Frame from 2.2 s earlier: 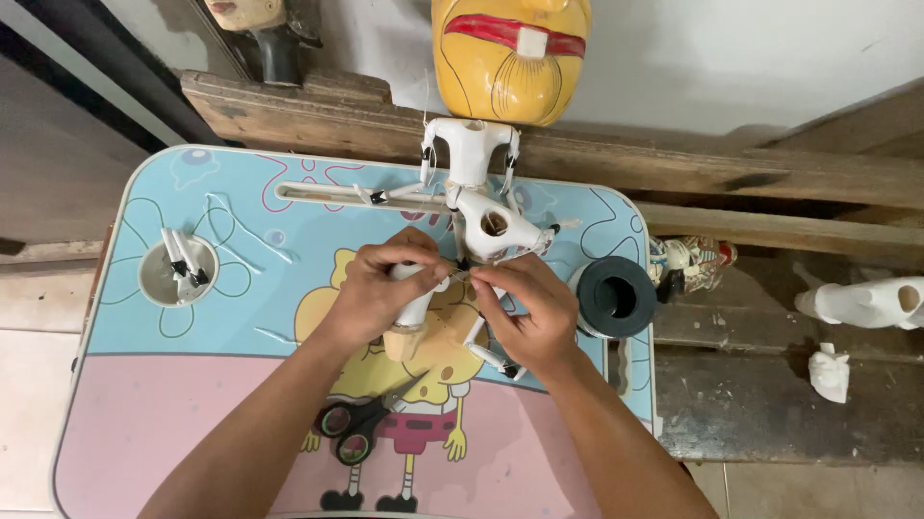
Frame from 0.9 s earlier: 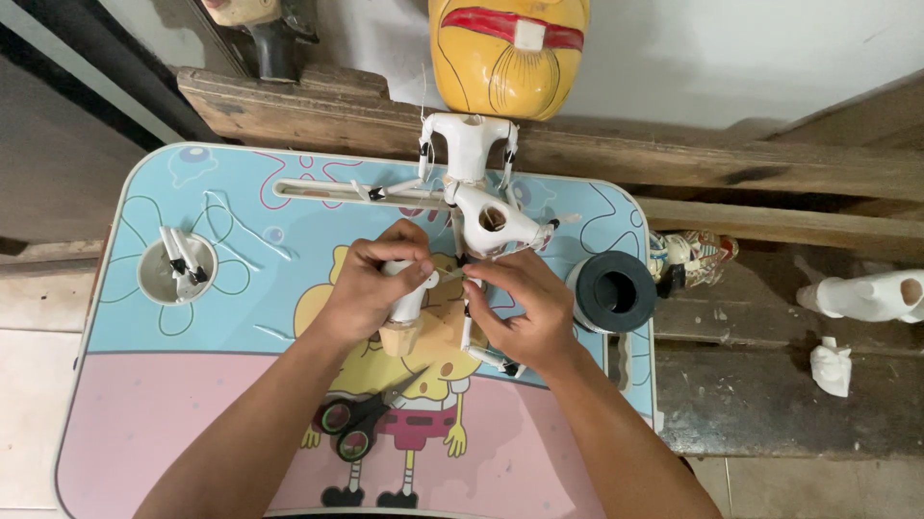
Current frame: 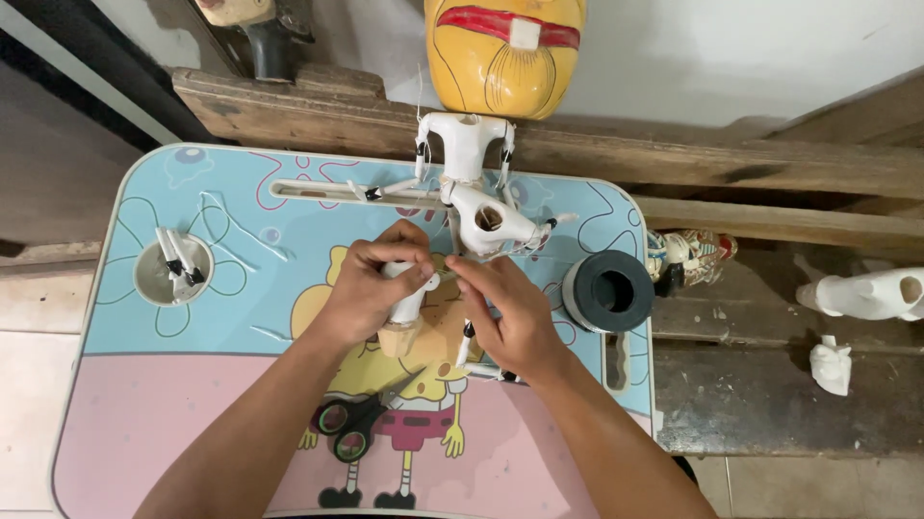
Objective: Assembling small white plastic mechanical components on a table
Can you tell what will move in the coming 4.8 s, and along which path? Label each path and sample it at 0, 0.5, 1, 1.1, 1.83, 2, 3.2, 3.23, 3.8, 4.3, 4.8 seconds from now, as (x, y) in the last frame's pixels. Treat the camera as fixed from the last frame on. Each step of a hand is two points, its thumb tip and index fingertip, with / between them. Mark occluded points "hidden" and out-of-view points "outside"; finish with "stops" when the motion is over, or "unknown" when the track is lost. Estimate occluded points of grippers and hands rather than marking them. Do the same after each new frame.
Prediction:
white puppet torso with wooden base: (403, 303) (402, 304) (402, 303) (402, 303) (402, 302) (401, 302) (395, 296) (394, 296) (398, 297) (399, 296) (419, 318)
white jointed puppet arm with string: (468, 355) (490, 356) (494, 352) (495, 353) (494, 331) (509, 337) (506, 321) (506, 321) (499, 305) (495, 300) (494, 313)
left hand: (434, 268)/(434, 272) (432, 268)/(432, 272) (430, 268)/(430, 271) (429, 264)/(429, 268) (428, 264)/(426, 271) (427, 264)/(425, 271) (412, 252)/(414, 264) (412, 253)/(414, 264) (417, 257)/(418, 265) (414, 254)/(417, 264) (446, 284)/(443, 287)
right hand: (465, 284)/(447, 262) (463, 284)/(456, 265) (485, 283)/(478, 257) (495, 282)/(481, 264) (495, 278)/(483, 265) (508, 280)/(492, 274) (524, 270)/(503, 270) (524, 271)/(500, 271) (464, 280)/(466, 262) (475, 275)/(467, 272) (456, 296)/(462, 265)

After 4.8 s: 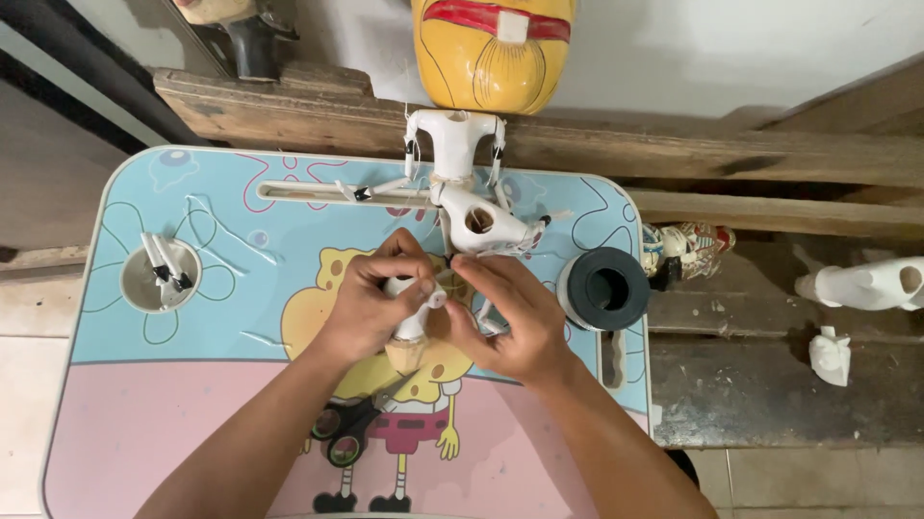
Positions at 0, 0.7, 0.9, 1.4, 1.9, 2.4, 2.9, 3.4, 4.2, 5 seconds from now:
white puppet torso with wooden base: (410, 320) (408, 322) (408, 323) (391, 303) (384, 295) (413, 308) (399, 272) stops
white jointed puppet arm with string: (485, 314) (490, 307) (491, 305) (494, 300) (517, 318) (496, 312) (504, 319) (497, 349) (456, 330) (458, 333)
left hand: (437, 284)/(435, 288) (439, 287)/(437, 290) (440, 285)/(438, 290) (399, 279)/(405, 262) (412, 270)/(415, 250) (399, 274)/(411, 271) (499, 343)/(496, 315) (484, 334)/(486, 315) (461, 327)/(487, 290) (471, 316)/(473, 276)
right hand: (446, 297)/(451, 266) (451, 290)/(441, 285) (450, 289)/(445, 287) (474, 283)/(473, 283) (487, 289)/(486, 289) (523, 277)/(519, 271) (518, 278)/(516, 275) (517, 277)/(510, 276) (520, 282)/(517, 275) (499, 278)/(494, 282)

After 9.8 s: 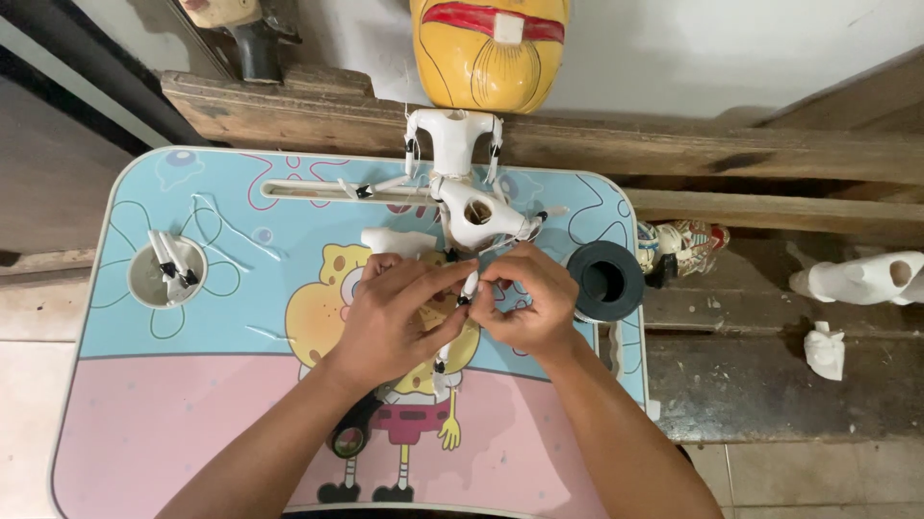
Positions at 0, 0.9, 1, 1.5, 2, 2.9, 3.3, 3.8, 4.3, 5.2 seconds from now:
white puppet torso with wooden base: (397, 245) (397, 245) (397, 245) (397, 245) (397, 245) (397, 245) (397, 245) (397, 245) (394, 270) (415, 279)
white jointed puppet arm with string: (453, 321) (445, 313) (442, 314) (442, 314) (435, 324) (459, 329) (450, 330) (460, 337) (460, 335) (473, 335)
left hand: (463, 304)/(474, 266) (454, 289)/(453, 264) (455, 287)/(454, 262) (461, 292)/(462, 267) (449, 285)/(452, 262) (441, 282)/(439, 277) (442, 280)/(438, 277) (447, 283)/(447, 275) (404, 283)/(424, 250) (432, 287)/(450, 245)
right hand: (479, 270)/(485, 278) (481, 265)/(479, 259) (482, 264)/(480, 259) (469, 273)/(477, 248) (456, 286)/(469, 261) (472, 274)/(468, 260) (462, 274)/(459, 261) (458, 273)/(456, 270) (464, 265)/(460, 267) (474, 259)/(473, 261)

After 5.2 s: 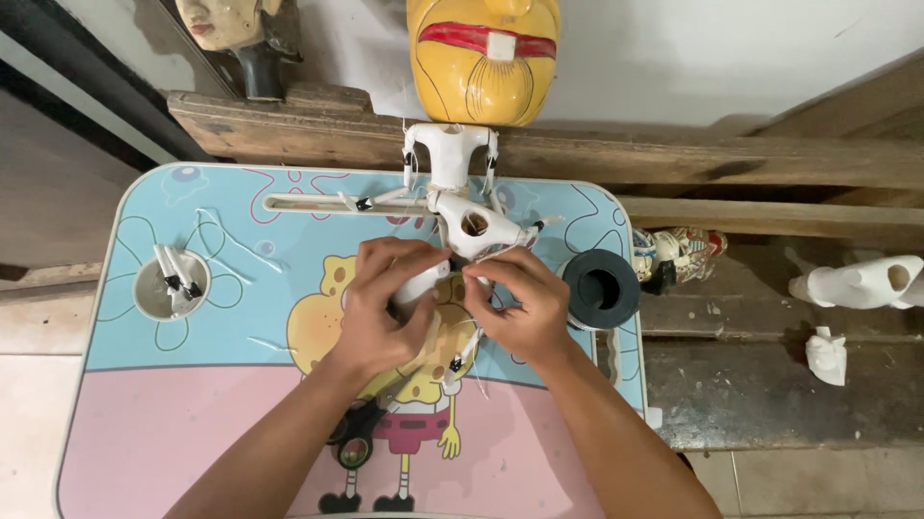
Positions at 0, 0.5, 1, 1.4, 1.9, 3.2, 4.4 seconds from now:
white puppet torso with wooden base: (411, 288) (412, 294) (414, 297) (415, 298) (418, 299) (418, 295) (415, 307)
left hand: (430, 296)/(446, 255) (438, 292)/(447, 258) (438, 294)/(452, 262) (439, 295)/(453, 263) (439, 296)/(455, 267) (447, 288)/(453, 279) (459, 310)/(459, 290)
right hand: (470, 268)/(469, 270) (470, 267)/(471, 271) (474, 267)/(471, 274) (472, 268)/(473, 273) (474, 267)/(475, 275) (460, 279)/(465, 274) (459, 300)/(473, 283)

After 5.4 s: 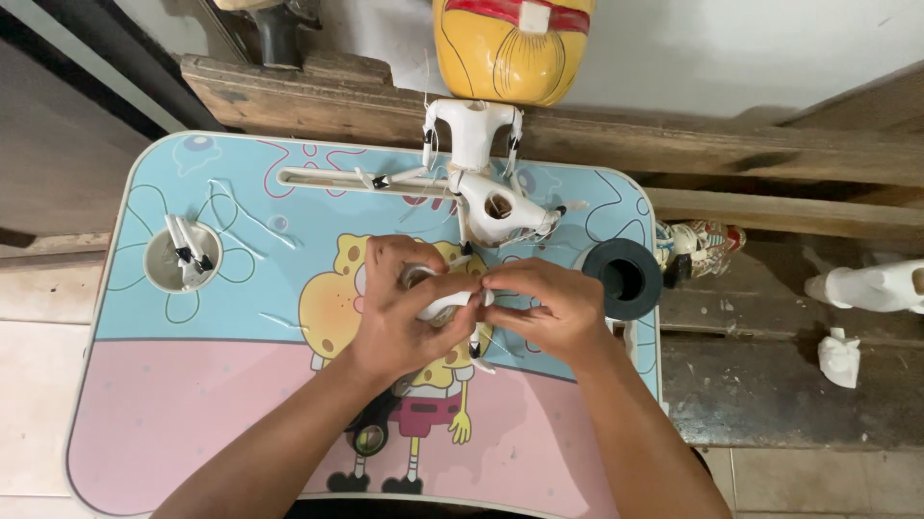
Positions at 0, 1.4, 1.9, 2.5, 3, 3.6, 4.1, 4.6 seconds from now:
white jointed puppet arm with string: (478, 332) (526, 343) (527, 299) (513, 296) (529, 332) (533, 337) stops
left hand: (475, 294)/(479, 285) (468, 293)/(468, 269) (467, 290)/(473, 261) (448, 294)/(474, 260) (458, 294)/(467, 268) (465, 290)/(469, 264) (483, 294)/(485, 278) (487, 294)/(487, 287)
right hand: (476, 298)/(485, 284) (482, 279)/(479, 281) (480, 275)/(474, 275) (484, 275)/(482, 279) (490, 268)/(485, 275) (486, 273)/(481, 275) (481, 289)/(503, 244) (477, 311)/(505, 242)

